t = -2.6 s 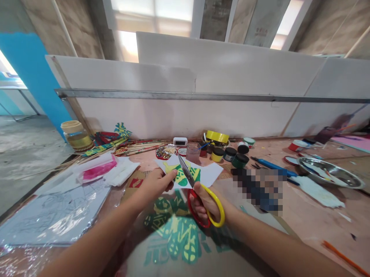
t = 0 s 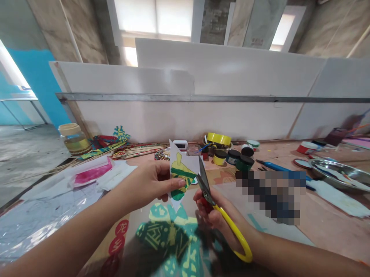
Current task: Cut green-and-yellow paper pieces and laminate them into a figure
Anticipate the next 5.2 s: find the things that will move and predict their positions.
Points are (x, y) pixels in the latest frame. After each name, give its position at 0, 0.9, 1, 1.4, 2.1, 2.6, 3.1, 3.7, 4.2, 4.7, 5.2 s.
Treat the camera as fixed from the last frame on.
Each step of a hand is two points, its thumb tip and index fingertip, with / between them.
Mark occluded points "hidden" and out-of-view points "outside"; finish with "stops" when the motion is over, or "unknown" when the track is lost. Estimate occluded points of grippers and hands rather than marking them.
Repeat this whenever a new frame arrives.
green-and-yellow paper piece with yellow stem: (182, 172) (169, 157) (165, 153) (171, 161) (170, 164) (170, 164) (170, 161) (171, 159) stops
left hand: (188, 182)/(187, 184) (181, 163)/(175, 176) (179, 158)/(172, 178) (186, 167)/(177, 191) (187, 168)/(178, 193) (185, 169)/(178, 191) (182, 169)/(174, 188) (182, 168)/(175, 185) (183, 167)/(174, 184) (182, 166)/(172, 187) (183, 168)/(173, 188)
right hand: (211, 213)/(195, 202) (211, 216)/(193, 205) (209, 217)/(194, 206) (208, 217)/(194, 205) (213, 215)/(196, 205) (212, 217)/(196, 206) (208, 214)/(196, 207) (208, 213)/(196, 208) (203, 215)/(195, 208) stops

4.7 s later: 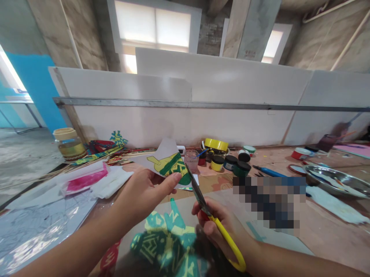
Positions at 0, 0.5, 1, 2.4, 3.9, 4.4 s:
scissors with yellow and red handles: (210, 215) (210, 216) (215, 202) (213, 208) (211, 218) (211, 218)
green-and-yellow paper piece with yellow stem: (169, 164) (169, 164) (183, 193) (172, 160) (184, 174) (184, 174)
left hand: (181, 174)/(170, 194) (182, 175)/(171, 196) (184, 204)/(177, 217) (174, 164)/(169, 172) (184, 183)/(182, 188) (184, 182)/(184, 187)
right hand: (200, 225)/(193, 217) (201, 226)/(194, 217) (210, 207)/(198, 198) (208, 217)/(196, 204) (208, 227)/(193, 216) (208, 227)/(194, 217)

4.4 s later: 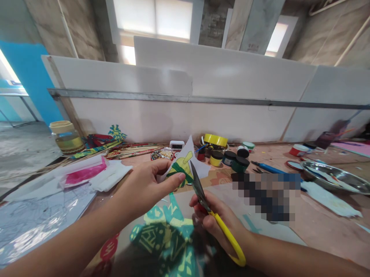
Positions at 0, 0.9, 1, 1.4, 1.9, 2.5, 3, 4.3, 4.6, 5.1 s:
green-and-yellow paper piece with yellow stem: (183, 167) (182, 167) (182, 167) (182, 168) (182, 168) (182, 167) (185, 176) (185, 176) (185, 176) (185, 179)
left hand: (183, 175)/(183, 180) (183, 175)/(185, 178) (183, 175)/(184, 177) (184, 175)/(183, 179) (184, 176)/(185, 179) (183, 172)/(181, 183) (187, 179)/(187, 188) (188, 182)/(187, 192) stops
right hand: (206, 219)/(192, 209) (202, 218)/(192, 209) (201, 218)/(192, 210) (201, 217)/(192, 210) (201, 219)/(192, 211) (194, 220)/(191, 212) (213, 226)/(189, 208) (207, 222)/(191, 211) stops

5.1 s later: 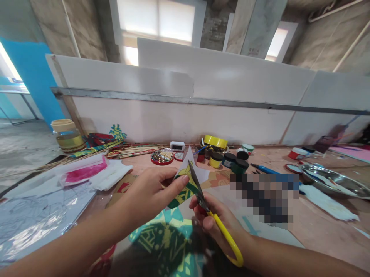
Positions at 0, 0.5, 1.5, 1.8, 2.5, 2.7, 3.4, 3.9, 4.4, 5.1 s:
scissors with yellow and red handles: (209, 212) (208, 211) (207, 191) (210, 193) (212, 194) (212, 194) (212, 194) (211, 194) (211, 195) (217, 200)
green-and-yellow paper piece with yellow stem: (186, 179) (185, 183) (193, 164) (194, 168) (197, 172) (197, 173) (197, 177) (196, 177) (195, 177) (206, 178)
left hand: (189, 179)/(189, 192) (188, 177)/(187, 191) (192, 158)/(184, 170) (195, 161)/(184, 172) (198, 167)/(188, 178) (199, 167)/(188, 179) (200, 167)/(187, 179) (200, 166)/(189, 179) (200, 166)/(189, 180) (202, 168)/(192, 179)
right hand: (207, 221)/(191, 210) (204, 219)/(191, 210) (205, 195)/(192, 191) (212, 200)/(192, 189) (209, 196)/(195, 191) (209, 196)/(194, 191) (207, 196)/(194, 191) (206, 196)/(194, 191) (203, 198)/(194, 192) (211, 200)/(195, 193)

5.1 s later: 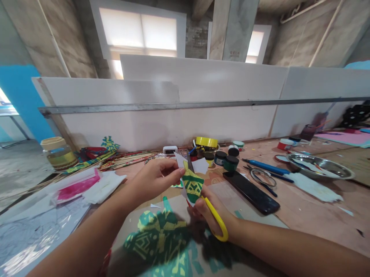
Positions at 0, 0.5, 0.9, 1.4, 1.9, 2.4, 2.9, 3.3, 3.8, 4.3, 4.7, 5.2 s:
green-and-yellow paper piece with yellow stem: (191, 179) (192, 180) (193, 180) (194, 180) (193, 180) (179, 184) (173, 180) (172, 186) (174, 187) stops
left hand: (186, 170)/(179, 182) (185, 172)/(180, 183) (184, 171)/(182, 181) (186, 172)/(180, 184) (186, 173)/(180, 184) (176, 167)/(169, 179) (179, 164)/(173, 175) (180, 168)/(176, 179) (183, 170)/(177, 180) (183, 170)/(178, 181) (182, 168)/(177, 180) (183, 169)/(175, 181)

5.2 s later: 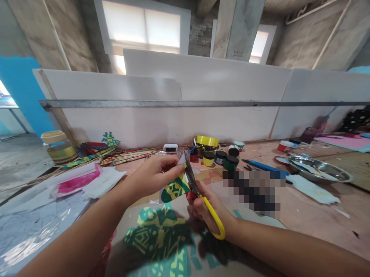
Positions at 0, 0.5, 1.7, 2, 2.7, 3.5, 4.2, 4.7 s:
green-and-yellow paper piece with yellow stem: (176, 184) (170, 168) (164, 150) (165, 151) (168, 153) (168, 154) (168, 154) (171, 149)
left hand: (185, 167)/(176, 178) (179, 162)/(172, 165) (182, 157)/(177, 169) (180, 160)/(176, 171) (181, 163)/(174, 175) (180, 164)/(173, 175) (181, 163)/(172, 175) (178, 162)/(175, 170)

